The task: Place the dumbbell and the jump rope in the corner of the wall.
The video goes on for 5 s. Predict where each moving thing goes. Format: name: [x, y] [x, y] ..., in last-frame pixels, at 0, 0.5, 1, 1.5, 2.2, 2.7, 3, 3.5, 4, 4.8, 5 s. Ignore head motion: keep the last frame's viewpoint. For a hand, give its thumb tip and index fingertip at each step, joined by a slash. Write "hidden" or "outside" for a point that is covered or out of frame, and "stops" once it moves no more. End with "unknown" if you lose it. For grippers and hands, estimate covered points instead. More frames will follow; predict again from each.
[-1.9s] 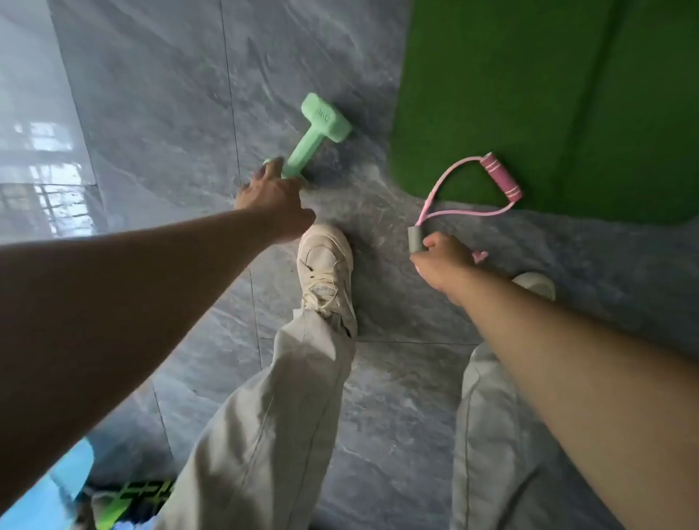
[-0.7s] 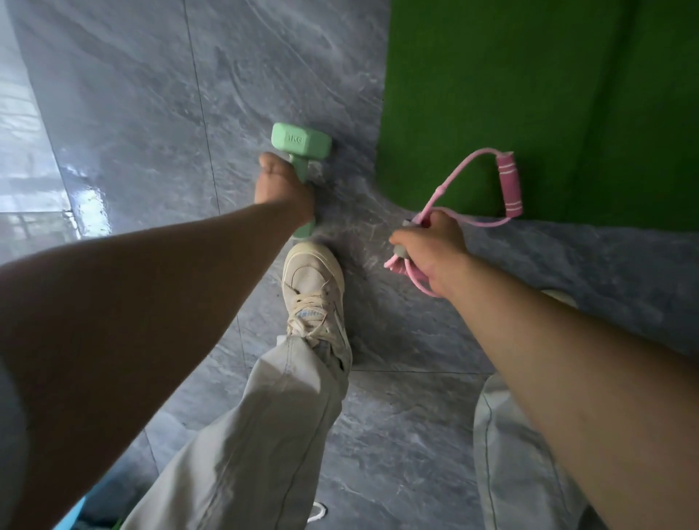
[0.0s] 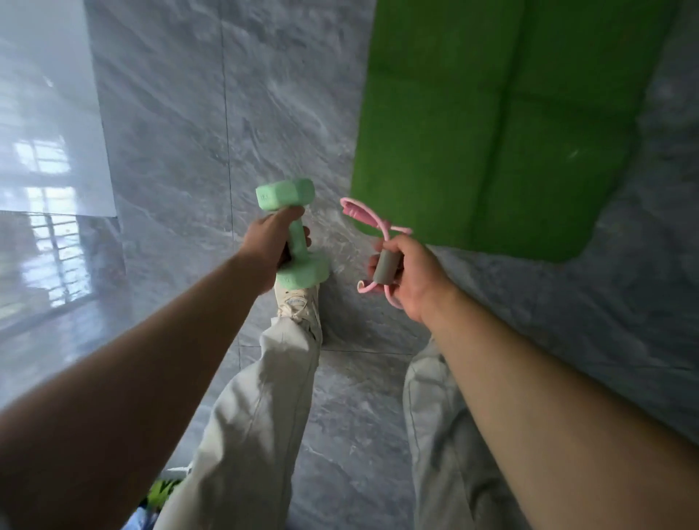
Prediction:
pink jump rope: [380, 251] [522, 256] hidden hidden hidden hidden hidden hidden hidden hidden hidden

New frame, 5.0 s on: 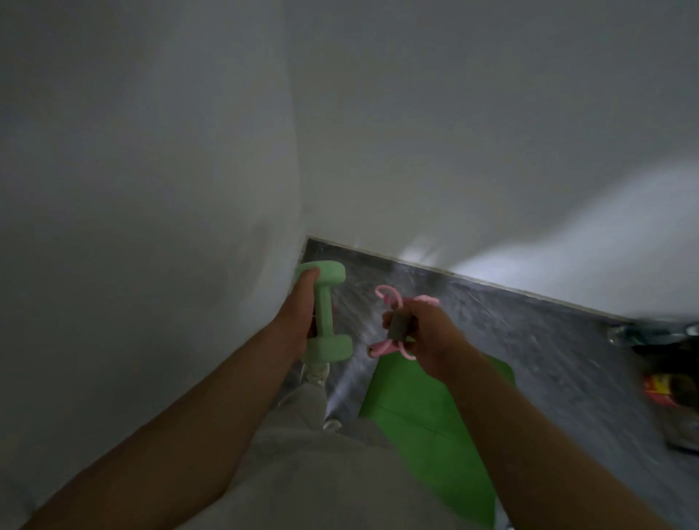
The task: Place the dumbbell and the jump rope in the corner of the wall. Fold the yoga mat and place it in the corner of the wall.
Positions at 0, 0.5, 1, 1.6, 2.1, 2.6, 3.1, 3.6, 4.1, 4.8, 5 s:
light green dumbbell: [323, 311] [357, 268] [342, 267] [326, 284] [317, 282] stops
pink jump rope: [396, 323] [401, 295] [390, 280] [369, 297] [350, 283] [345, 292] stops
left hand: [319, 267]/[333, 298] [362, 263]/[363, 267] [343, 265]/[346, 265] [327, 281]/[328, 283] [322, 280]/[315, 281] [317, 279]/[314, 279] [321, 284]/[317, 281] [342, 299]/[340, 287] [398, 277]/[403, 260] [437, 338]/[461, 320] [474, 397]/[496, 379]
right hand: [399, 324]/[392, 317] [407, 276]/[409, 280] [391, 274]/[391, 269] [367, 291]/[367, 287] [349, 281]/[353, 276] [353, 293]/[352, 293] [353, 289]/[352, 292] [365, 293]/[368, 290] [426, 284]/[428, 278] [474, 371]/[497, 356] [487, 448]/[516, 439]

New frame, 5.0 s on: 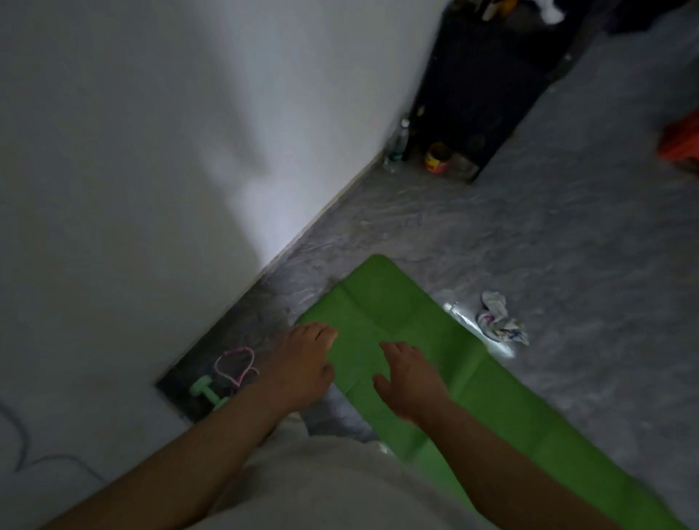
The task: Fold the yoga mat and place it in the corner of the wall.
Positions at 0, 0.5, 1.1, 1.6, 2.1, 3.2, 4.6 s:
left hand: [330, 365]/[332, 328] [507, 438]/[539, 412] outside outside outside outside outside
right hand: [374, 373]/[382, 339] [544, 476]/[571, 447] outside outside outside unknown

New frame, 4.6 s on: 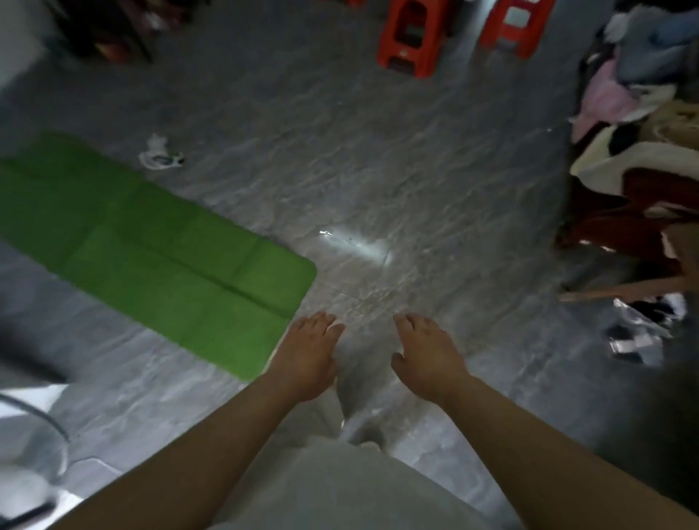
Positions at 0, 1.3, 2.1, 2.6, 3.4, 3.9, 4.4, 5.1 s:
green yoga mat with teal underside: [147, 251] [147, 251] [147, 251] [147, 251] [222, 276] [221, 272] [237, 264] [257, 263]
left hand: [330, 369]/[337, 332] [288, 298]/[273, 286] [299, 326]/[290, 315] [301, 325]/[285, 315] [281, 330]/[269, 317] [273, 328]/[258, 314] [287, 318]/[277, 306] [304, 310]/[296, 299]
right hand: [394, 348]/[397, 312] [303, 257]/[290, 247] [304, 297]/[295, 294] [303, 298]/[292, 294] [291, 283]/[277, 283] [295, 276]/[279, 277] [309, 270]/[300, 270] [328, 265]/[319, 267]

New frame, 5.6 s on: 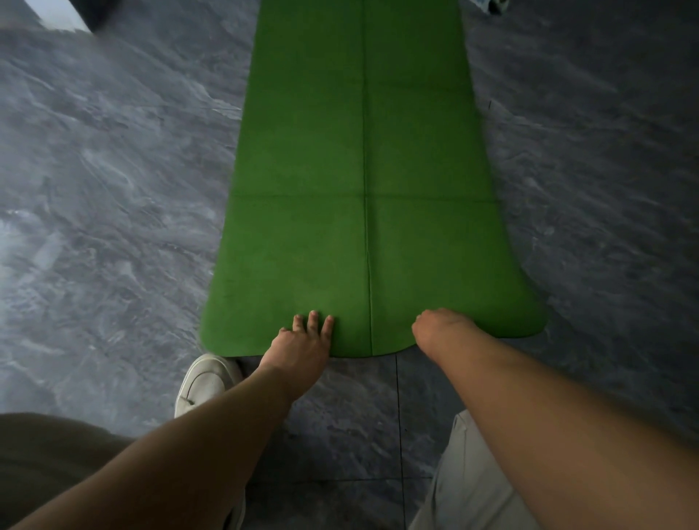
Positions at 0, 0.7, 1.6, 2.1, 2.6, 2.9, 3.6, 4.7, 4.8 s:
green yoga mat with teal underside: [364, 169] [364, 174] [373, 176] [375, 179] [377, 174] [380, 176] [410, 166] [433, 180] [431, 185]
left hand: [313, 340]/[331, 310] [307, 346]/[328, 306] [286, 352]/[306, 317] [301, 376]/[333, 356] [331, 350]/[299, 273] [331, 334]/[321, 271] [405, 342]/[410, 280] [450, 353]/[459, 305] [453, 356]/[461, 308]
right hand: [439, 350]/[429, 330] [365, 359]/[343, 305] [336, 307]/[290, 253] [324, 289]/[302, 275] [346, 288]/[324, 267] [363, 292]/[341, 272] [451, 295]/[434, 276] [531, 328]/[516, 309] [528, 328]/[508, 302]

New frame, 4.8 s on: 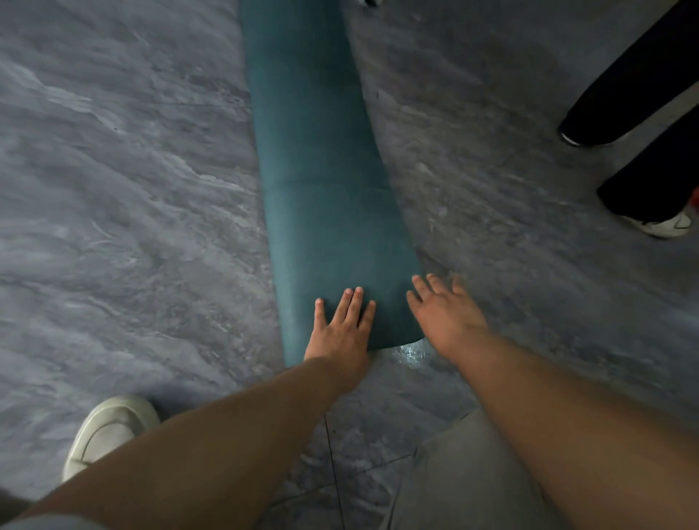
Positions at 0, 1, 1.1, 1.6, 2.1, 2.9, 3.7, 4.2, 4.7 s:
green yoga mat with teal underside: [325, 175] [323, 182] [324, 183] [325, 184] [325, 179] [328, 172] [337, 174] [346, 199] [342, 189]
left hand: [368, 346]/[369, 297] [344, 345]/[320, 290] [338, 354]/[321, 290] [302, 356]/[318, 294] [320, 335]/[320, 296] [303, 334]/[319, 300] [321, 356]/[330, 328] [334, 399]/[348, 371] [335, 385]/[352, 348]
right hand: [430, 306]/[411, 284] [382, 327]/[346, 285] [382, 334]/[344, 295] [390, 352]/[346, 309] [361, 357]/[344, 296] [387, 310]/[348, 278] [406, 322]/[364, 293] [413, 350]/[374, 333] [433, 331]/[386, 305]

